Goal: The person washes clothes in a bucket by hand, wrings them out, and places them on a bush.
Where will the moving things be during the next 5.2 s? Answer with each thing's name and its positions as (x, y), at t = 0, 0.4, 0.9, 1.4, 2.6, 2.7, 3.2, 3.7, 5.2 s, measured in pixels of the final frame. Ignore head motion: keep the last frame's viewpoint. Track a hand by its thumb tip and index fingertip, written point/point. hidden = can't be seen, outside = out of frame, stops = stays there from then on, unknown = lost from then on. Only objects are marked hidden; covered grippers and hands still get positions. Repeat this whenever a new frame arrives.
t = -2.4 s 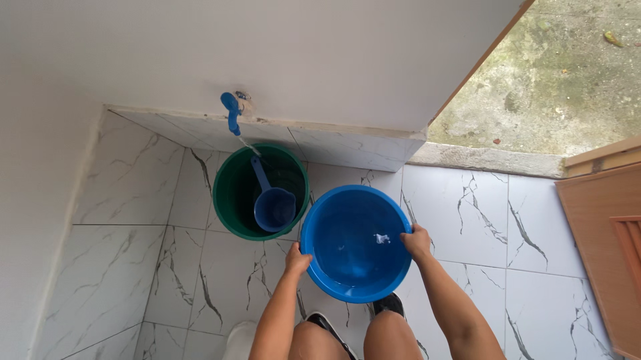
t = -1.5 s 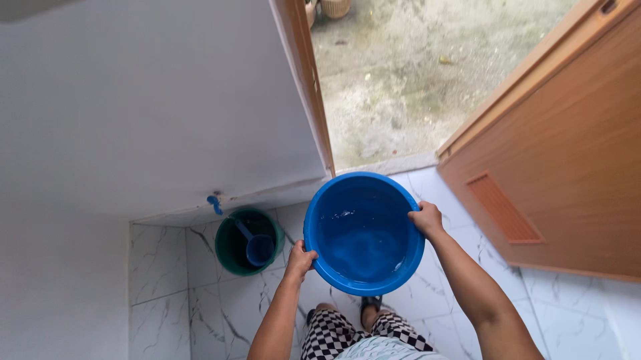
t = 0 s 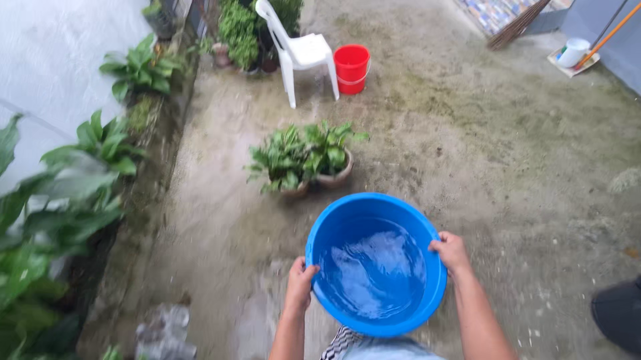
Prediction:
blue plastic basin: (377, 265) (381, 174) (389, 87) (369, 35) (312, 9) (308, 8) (300, 18) (296, 23) (293, 18)
left hand: (315, 270)/(313, 265) (334, 173)/(332, 172) (352, 91)/(350, 91) (342, 49)/(340, 50) (300, 22)/(297, 25) (298, 21)/(294, 25) (289, 32)/(286, 36) (286, 36)/(283, 39) (319, 11)/(309, 13)
right hand: (430, 244)/(429, 243) (425, 165)/(425, 164) (422, 77)/(421, 76) (395, 24)/(395, 23) outside outside/(318, 1) (306, 6)/(306, 8) (302, 12)/(303, 14) outside

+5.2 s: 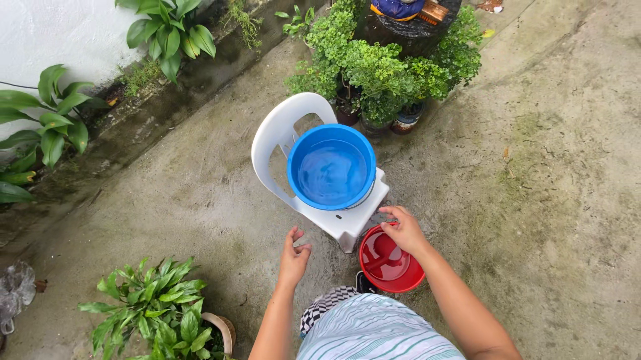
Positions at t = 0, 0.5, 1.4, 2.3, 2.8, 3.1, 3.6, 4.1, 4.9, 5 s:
orange floral quilted mat: outside outside outside outside outside outside outside outside (341, 145) (328, 161)
left hand: (308, 247)/(296, 227) (321, 252)/(315, 232) (447, 174)/(437, 162) outside outside outside outside outside (359, 132)/(339, 147) (348, 151)/(325, 167)
right hand: (383, 224)/(381, 210) (412, 234)/(412, 219) (547, 146)/(540, 131) outside outside outside outside outside (375, 103)/(359, 96) (360, 125)/(346, 120)

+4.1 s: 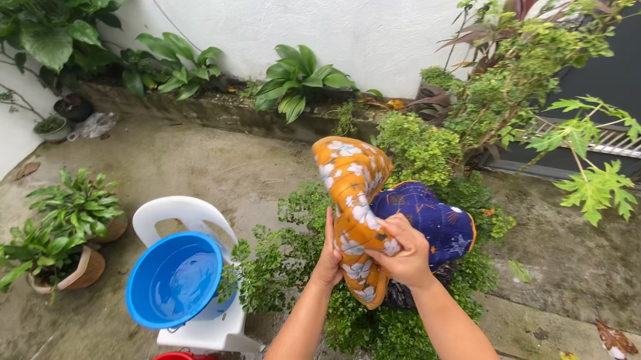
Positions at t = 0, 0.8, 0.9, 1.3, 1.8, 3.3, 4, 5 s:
orange floral quilted mat: (355, 210) (155, 280) (152, 276) (174, 278) (171, 284) (187, 288) (203, 286) (205, 287)
left hand: (336, 251)/(333, 209) (159, 290)/(149, 279) (157, 290)/(137, 278) (156, 305)/(148, 295) (166, 310)/(145, 284) (167, 276)/(172, 279) (186, 311)/(181, 279) (182, 278)/(174, 280)
right hand: (364, 250)/(373, 221) (148, 290)/(137, 270) (149, 288)/(139, 271) (191, 303)/(182, 285) (182, 305)/(180, 277) (164, 299)/(166, 280) (195, 304)/(198, 273) (188, 299)/(188, 281)

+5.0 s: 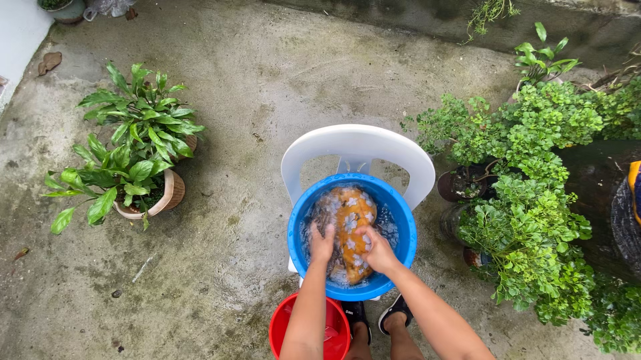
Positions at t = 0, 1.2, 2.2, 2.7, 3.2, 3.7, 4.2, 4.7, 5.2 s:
orange floral quilted mat: (352, 230) (352, 239) (345, 233) (346, 240) (349, 245) (356, 233) (349, 231) (349, 253) (339, 229)
left hand: (334, 223)/(313, 220) (356, 234)/(348, 221) (336, 225)/(320, 208) (336, 251)/(343, 231) (334, 241)/(332, 229) (347, 254)/(318, 221) (342, 243)/(332, 221) (337, 252)/(333, 231) (336, 252)/(301, 196)
right hand: (361, 255)/(357, 232) (360, 246)/(356, 218) (352, 257)/(358, 209) (366, 256)/(365, 226) (357, 239)/(362, 223) (373, 253)/(383, 214) (359, 243)/(359, 217) (363, 251)/(356, 227) (359, 221)/(362, 209)

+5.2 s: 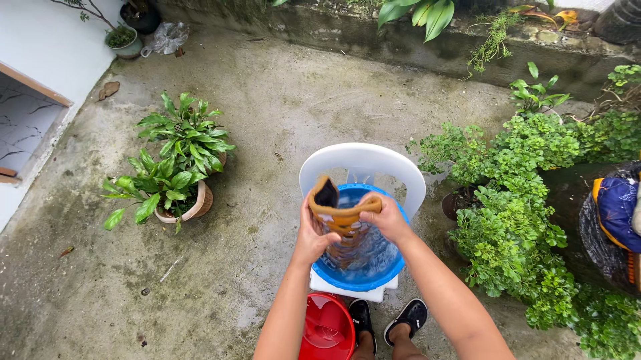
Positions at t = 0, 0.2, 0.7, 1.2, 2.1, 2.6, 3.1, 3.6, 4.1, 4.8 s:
orange floral quilted mat: (343, 220) (341, 207) (356, 213) (372, 175) (372, 128) (374, 156) (370, 167) stops
left hand: (339, 234)/(314, 194) (360, 247)/(319, 181) (370, 206)/(347, 182) (374, 231)/(326, 184) (319, 163)/(294, 141) (321, 148)/(317, 125) (342, 171)/(335, 144) (350, 183)/(344, 152) (426, 206)/(424, 168) outside/(636, 192)
right hand: (359, 216)/(361, 207) (354, 216)/(357, 196) (360, 251)/(372, 190) (367, 195)/(370, 174) (406, 121)/(406, 113) (413, 158)/(413, 154) (393, 182)/(390, 185) (393, 192)/(394, 199) (474, 197)/(476, 190) outside

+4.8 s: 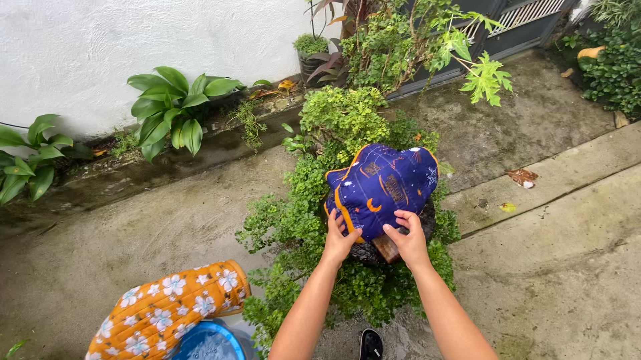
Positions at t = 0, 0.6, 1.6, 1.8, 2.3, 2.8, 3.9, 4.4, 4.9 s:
navy space-print quilted mat: (386, 188) (394, 187) (327, 249) (234, 317) outside outside outside outside outside
left hand: (361, 229)/(334, 208) (384, 225)/(379, 204) (275, 253)/(281, 228) (212, 339)/(217, 297) outside outside outside outside outside
right hand: (385, 226)/(396, 213) (420, 203)/(402, 207) (348, 256)/(336, 217) (274, 324)/(256, 293) outside outside/(209, 358) (203, 357)/(206, 354) outside/(202, 343) outside/(217, 341)

